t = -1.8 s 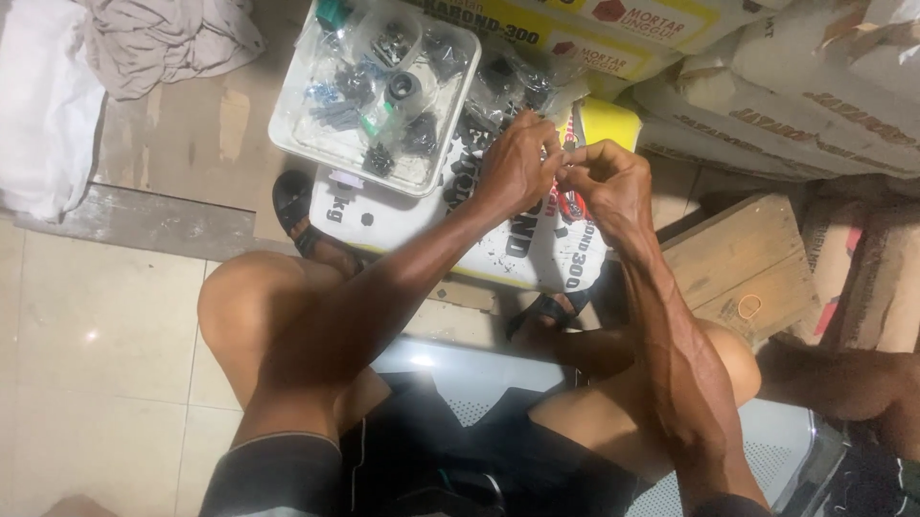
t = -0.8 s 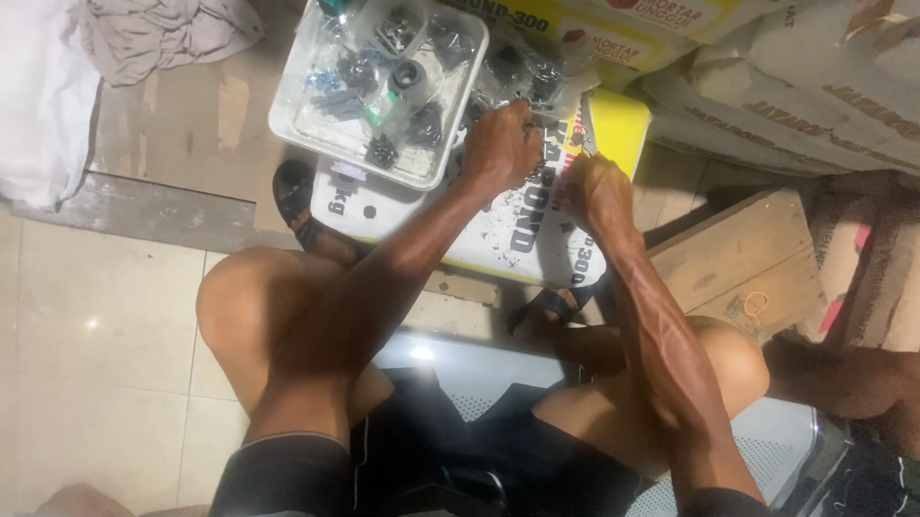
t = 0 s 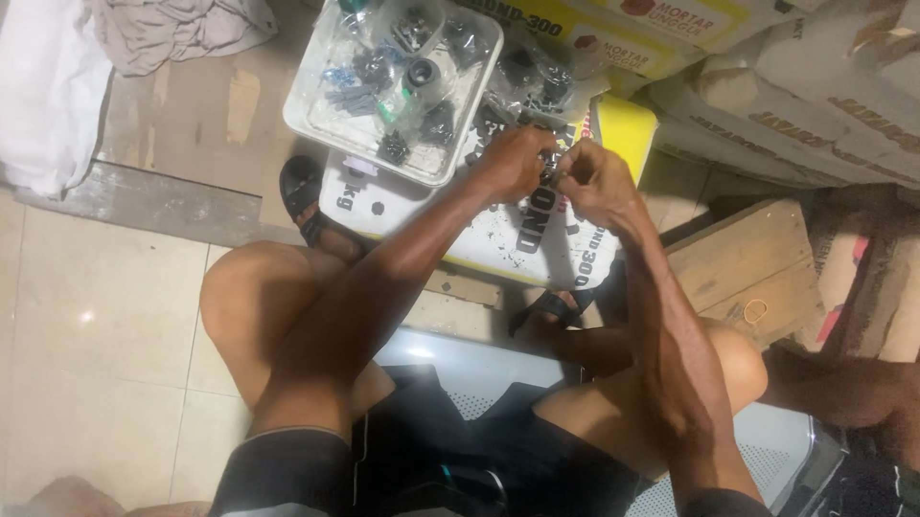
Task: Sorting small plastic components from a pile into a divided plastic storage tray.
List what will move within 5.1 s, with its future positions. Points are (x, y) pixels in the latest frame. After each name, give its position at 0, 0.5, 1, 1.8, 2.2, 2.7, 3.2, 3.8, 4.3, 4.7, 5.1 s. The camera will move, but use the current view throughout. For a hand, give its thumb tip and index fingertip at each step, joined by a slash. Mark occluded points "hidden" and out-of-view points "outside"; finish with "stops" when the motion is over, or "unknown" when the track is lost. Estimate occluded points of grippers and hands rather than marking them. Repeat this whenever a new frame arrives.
left hand: (542, 160)/(554, 157) (555, 145)/(551, 157) (581, 140)/(566, 134) (559, 178)/(561, 163) (556, 177)/(562, 164) (545, 136)/(535, 142) (557, 169)/(551, 177) (563, 148)/(561, 157) (558, 168)/(554, 176) (570, 141)/(577, 145) (573, 139)/(570, 146)
right hand: (563, 187)/(559, 176) (585, 161)/(578, 155) (584, 147)/(588, 152) (564, 204)/(572, 196) (565, 210)/(573, 201) (583, 164)/(576, 186) (543, 188)/(549, 178) (603, 144)/(604, 133) (576, 174)/(580, 169) (604, 145)/(605, 147) (581, 148)/(585, 149)

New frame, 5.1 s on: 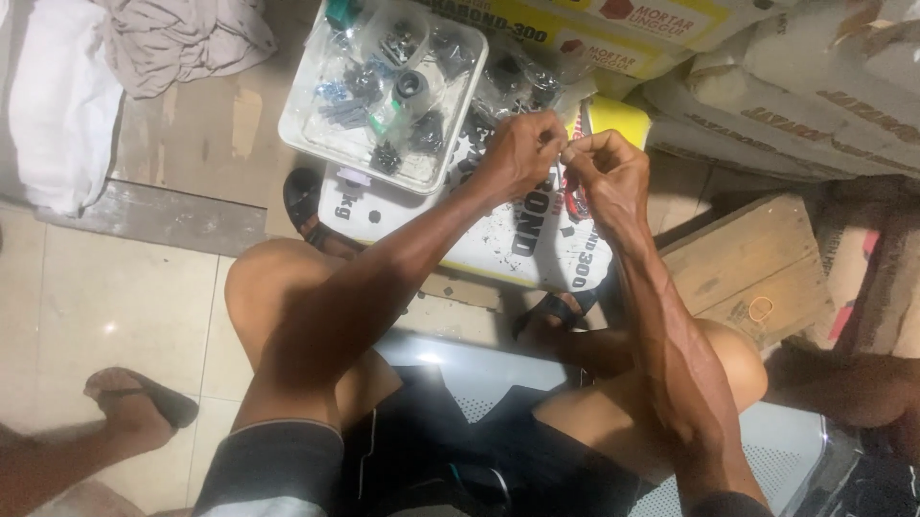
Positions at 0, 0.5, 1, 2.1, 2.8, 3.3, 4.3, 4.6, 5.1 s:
left hand: (559, 141)/(557, 148) (522, 149)/(524, 151) (525, 131)/(530, 137) (534, 157)/(529, 169) (563, 142)/(549, 137) (553, 179)/(543, 165) (534, 144)/(543, 134) (539, 153)/(535, 152) (563, 160)/(578, 153)
right hand: (564, 150)/(569, 151) (556, 188)/(550, 189) (550, 177)/(550, 174) (569, 154)/(571, 148) (564, 154)/(567, 151) (546, 195)/(547, 190) (554, 149)/(556, 163) (556, 163)/(558, 155) (568, 167)/(566, 164)

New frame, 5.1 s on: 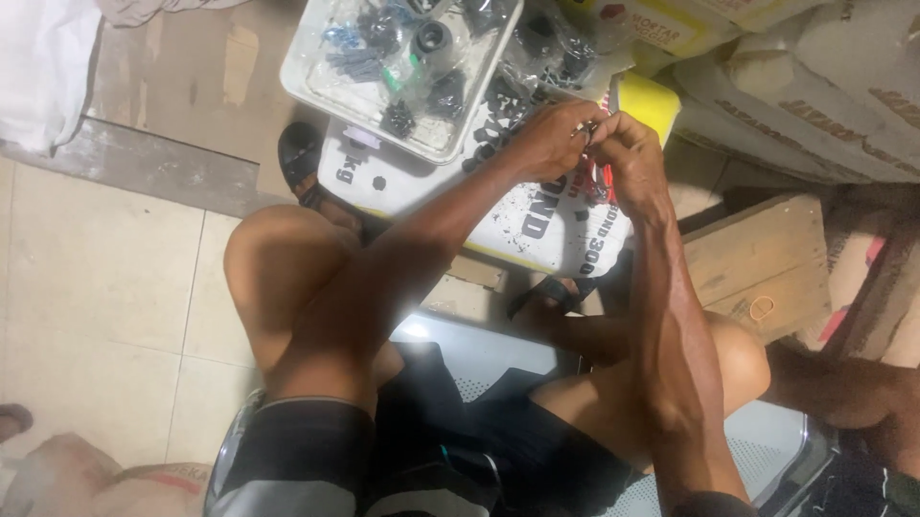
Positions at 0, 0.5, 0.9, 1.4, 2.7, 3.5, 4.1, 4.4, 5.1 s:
left hand: (590, 140)/(607, 134) (559, 116)/(560, 122) (559, 104)/(560, 94) (560, 109)/(561, 110) (599, 114)/(598, 99) (559, 91)/(556, 108) (585, 99)/(582, 115) (577, 138)/(576, 145) (587, 139)/(583, 146)
right hand: (596, 148)/(596, 144) (632, 148)/(641, 146) (580, 143)/(571, 158) (569, 120)/(558, 125) (606, 113)/(612, 116) (605, 148)/(586, 151) (544, 147)/(544, 160) (578, 161)/(572, 158) (629, 143)/(630, 136)

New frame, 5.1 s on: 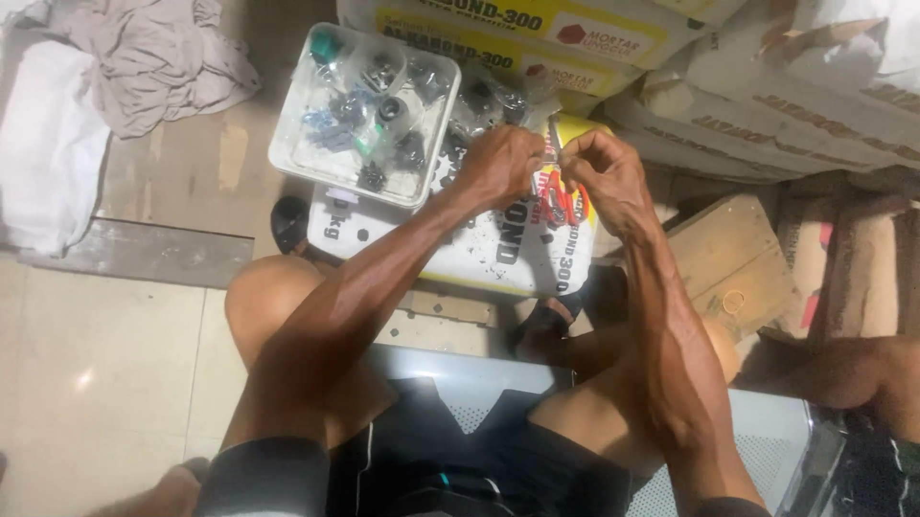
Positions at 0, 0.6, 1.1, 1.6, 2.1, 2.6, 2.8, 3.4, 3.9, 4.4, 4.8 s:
small dark plastic component: hidden hidden hidden hidden hidden (530, 147) (530, 143) (526, 150) (517, 168) hidden hidden
left hand: (531, 167)/(530, 173) (530, 149)/(532, 150) (499, 154)/(502, 154) (510, 122)/(516, 132) (508, 141)/(512, 143) (508, 148)/(512, 159) (502, 155)/(509, 166) (518, 148)/(514, 138) (506, 160)/(502, 159) (489, 130)/(490, 143) (500, 119)/(503, 131)
right hand: (562, 163)/(562, 157) (545, 160)/(551, 145) (534, 192)/(534, 181) (499, 179)/(509, 184) (489, 190)/(496, 202) (538, 148)/(536, 136) (538, 148)/(537, 136) (534, 152)/(540, 152) (519, 171)/(520, 168) (523, 191)/(520, 185) (470, 167)/(470, 181)

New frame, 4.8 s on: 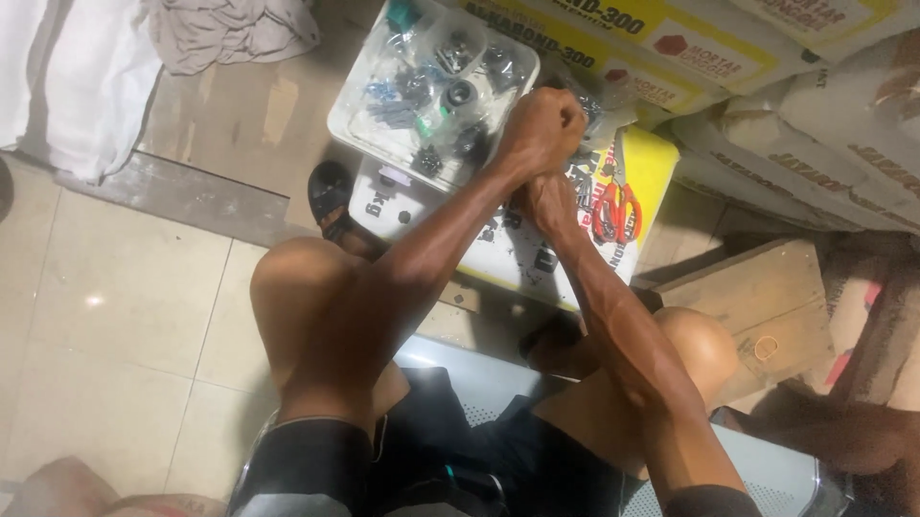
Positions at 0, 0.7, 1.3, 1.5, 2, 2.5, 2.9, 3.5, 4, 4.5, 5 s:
small black plastic piece: hidden hidden hidden hidden hidden hidden hidden hidden (638, 162) (620, 153) (613, 145)
left hand: (577, 122)/(578, 135) (571, 152)/(566, 168) (606, 156)/(601, 143) (595, 174)/(595, 175) (585, 170)/(584, 167) (582, 164)/(582, 165) (545, 179)/(548, 175) (539, 204)/(534, 203) (592, 142)/(600, 143) (600, 139)/(605, 133) (599, 143)/(608, 141)
right hand: (529, 164)/(525, 178) (616, 155)/(615, 143) (618, 162)/(618, 165) (608, 171)/(605, 167) (612, 182)/(608, 181) (613, 180)/(609, 181) (597, 197)/(586, 192) (577, 210)/(578, 200) (653, 166)/(649, 149) (636, 170)/(633, 153) (620, 164)/(618, 151)

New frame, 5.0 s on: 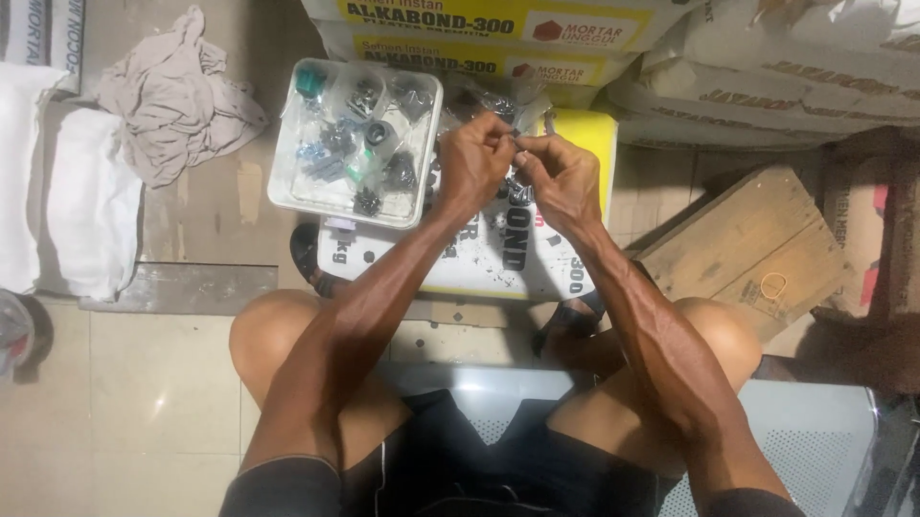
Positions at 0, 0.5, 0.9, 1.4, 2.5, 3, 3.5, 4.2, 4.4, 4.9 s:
small black plastic piece: hidden hidden hidden hidden (505, 155) (503, 150) (497, 151) (490, 148) (482, 166) hidden
left hand: (504, 140)/(512, 135) (498, 165)/(495, 158) (492, 149)/(485, 147) (486, 178)/(480, 177) (495, 159)/(496, 154) (481, 148)/(483, 137) (490, 149)/(491, 141) (490, 153)/(500, 150) (479, 167)/(487, 165) (479, 213)/(480, 209)
right hand: (519, 154)/(514, 143) (499, 164)/(501, 157) (492, 171)/(493, 169) (506, 198)/(500, 181) (515, 160)/(513, 145) (515, 153)/(518, 143) (506, 158)/(505, 151) (496, 158)/(491, 145) (482, 167)/(480, 158) (523, 170)/(514, 166)

